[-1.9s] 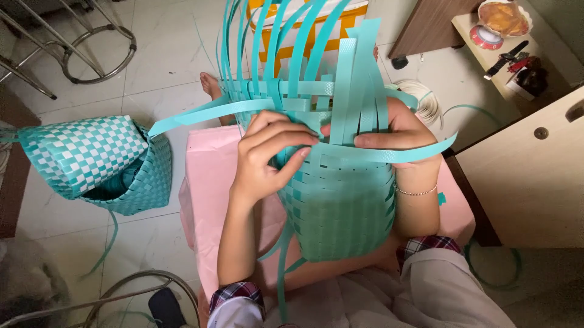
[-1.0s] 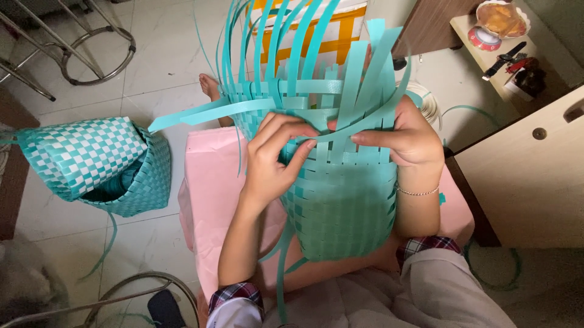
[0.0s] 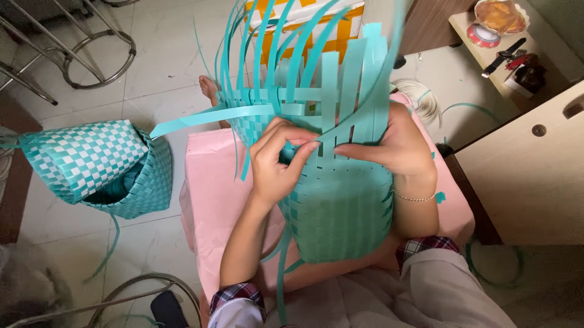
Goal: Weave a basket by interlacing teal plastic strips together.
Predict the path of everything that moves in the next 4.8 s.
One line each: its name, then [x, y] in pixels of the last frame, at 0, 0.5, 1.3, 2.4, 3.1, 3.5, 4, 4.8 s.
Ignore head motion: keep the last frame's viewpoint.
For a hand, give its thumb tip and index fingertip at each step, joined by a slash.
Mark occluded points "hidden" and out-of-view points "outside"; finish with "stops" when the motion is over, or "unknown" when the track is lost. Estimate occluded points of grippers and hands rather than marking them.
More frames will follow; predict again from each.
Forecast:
left hand: [318, 140]/[316, 137] [302, 132]/[298, 133] [327, 146]/[308, 109] [316, 140]/[292, 148] [315, 141]/[300, 143] [332, 147]/[323, 136] [336, 144]/[324, 123] [319, 137]/[306, 148]
right hand: [336, 149]/[341, 132] [335, 153]/[336, 122] [332, 139]/[358, 141] [340, 153]/[357, 142] [338, 145]/[342, 143] [345, 135]/[344, 136] [364, 145]/[368, 134] [359, 165]/[367, 165]

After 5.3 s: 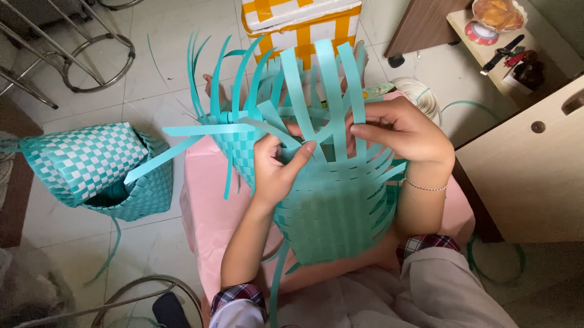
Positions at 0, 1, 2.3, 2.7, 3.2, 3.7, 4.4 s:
partly woven teal basket: [315, 178] [310, 178] [299, 172] stops
left hand: [310, 147]/[306, 146] [303, 142]/[301, 137] [264, 130]/[264, 133] [264, 131]/[262, 136] [265, 130]/[264, 130] [248, 122]/[246, 123] [258, 128]/[257, 130]
right hand: [348, 132]/[340, 138] [365, 117]/[367, 105] [351, 101]/[346, 106] [308, 139]/[308, 132] [316, 143]/[307, 143] [338, 120]/[324, 106] [313, 136]/[317, 127]

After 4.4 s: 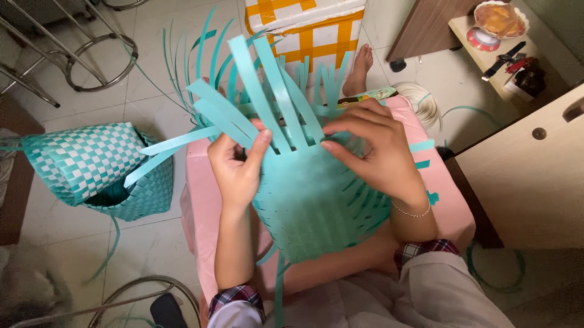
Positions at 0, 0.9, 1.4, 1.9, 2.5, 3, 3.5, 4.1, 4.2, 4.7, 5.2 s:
partly woven teal basket: [304, 175] [304, 181] [306, 180] [307, 179] [312, 184] [309, 179] [314, 178] [314, 181] [313, 182] stops
left hand: [265, 132]/[264, 135] [302, 138]/[281, 158] [297, 138]/[279, 156] [292, 138]/[288, 136] [314, 152]/[317, 148] [258, 143]/[270, 120] [292, 159]/[315, 153] [299, 163]/[316, 155] [301, 162]/[310, 154] [308, 157]/[302, 166] [322, 185]/[302, 168]
right hand: [321, 142]/[325, 133] [325, 159]/[335, 154] [341, 163]/[345, 166] [325, 164]/[332, 160] [303, 172]/[303, 102] [315, 161]/[318, 108] [328, 163]/[333, 117] [330, 168]/[329, 125] [325, 169]/[323, 125] [323, 165]/[329, 124] [315, 173]/[318, 127]

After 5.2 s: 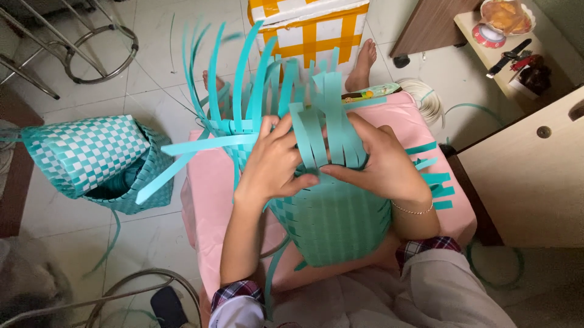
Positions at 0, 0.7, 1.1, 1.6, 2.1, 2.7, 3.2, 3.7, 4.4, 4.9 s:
partly woven teal basket: [316, 180] [314, 175] [313, 178] [312, 174] [312, 169] [315, 173] stops
left hand: [326, 181]/[305, 163] [299, 145]/[298, 128] [297, 148]/[298, 130] [307, 149]/[291, 115] [299, 147]/[278, 136] [312, 148]/[303, 132] [308, 136]/[293, 127] [303, 136]/[291, 121] [297, 136]/[285, 126] [319, 136]/[290, 116]
right hand: [319, 168]/[323, 122] [324, 155]/[329, 112] [317, 158]/[317, 109] [316, 149]/[319, 105] [312, 138]/[312, 89] [329, 126]/[322, 106] [341, 138]/[341, 112] [337, 140]/[331, 117] [332, 145]/[322, 89] [327, 144]/[327, 105]

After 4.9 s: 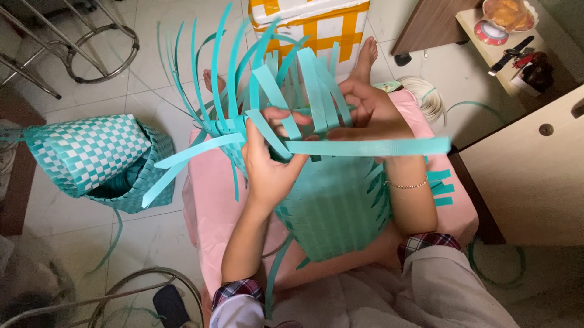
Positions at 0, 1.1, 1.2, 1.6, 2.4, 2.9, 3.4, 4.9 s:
partly woven teal basket: [314, 172] [319, 170] [318, 170] [312, 169] [309, 169] [305, 169] [302, 169] [298, 169]
left hand: [318, 134]/[289, 114] [302, 132]/[278, 110] [296, 131]/[271, 112] [288, 129]/[263, 109] [293, 130]/[265, 102] [290, 131]/[256, 105] [287, 142]/[256, 102] [280, 131]/[241, 102]
right hand: [326, 143]/[326, 103] [361, 111]/[351, 103] [348, 113]/[345, 97] [346, 138]/[340, 112] [354, 99]/[353, 132] [343, 125]/[349, 131] [335, 121]/[336, 107] [313, 145]/[310, 140]

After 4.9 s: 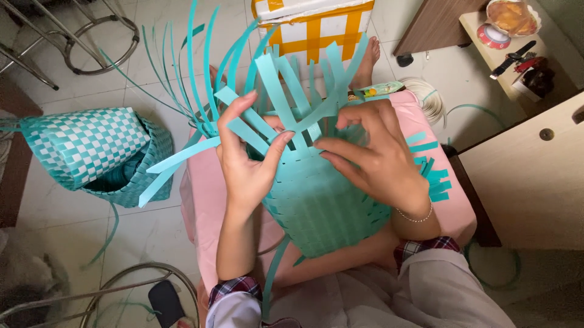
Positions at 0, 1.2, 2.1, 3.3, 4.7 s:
partly woven teal basket: [308, 171] [316, 169] [314, 172] [320, 167] [321, 167]
left hand: [290, 132]/[252, 101] [289, 130]/[258, 121] [306, 139]/[265, 91] [295, 139]/[285, 102] [318, 141]/[304, 116]
right hand: [322, 147]/[320, 142] [343, 126]/[343, 116] [309, 157]/[326, 143] [335, 151]/[331, 129] [336, 145]/[329, 124]

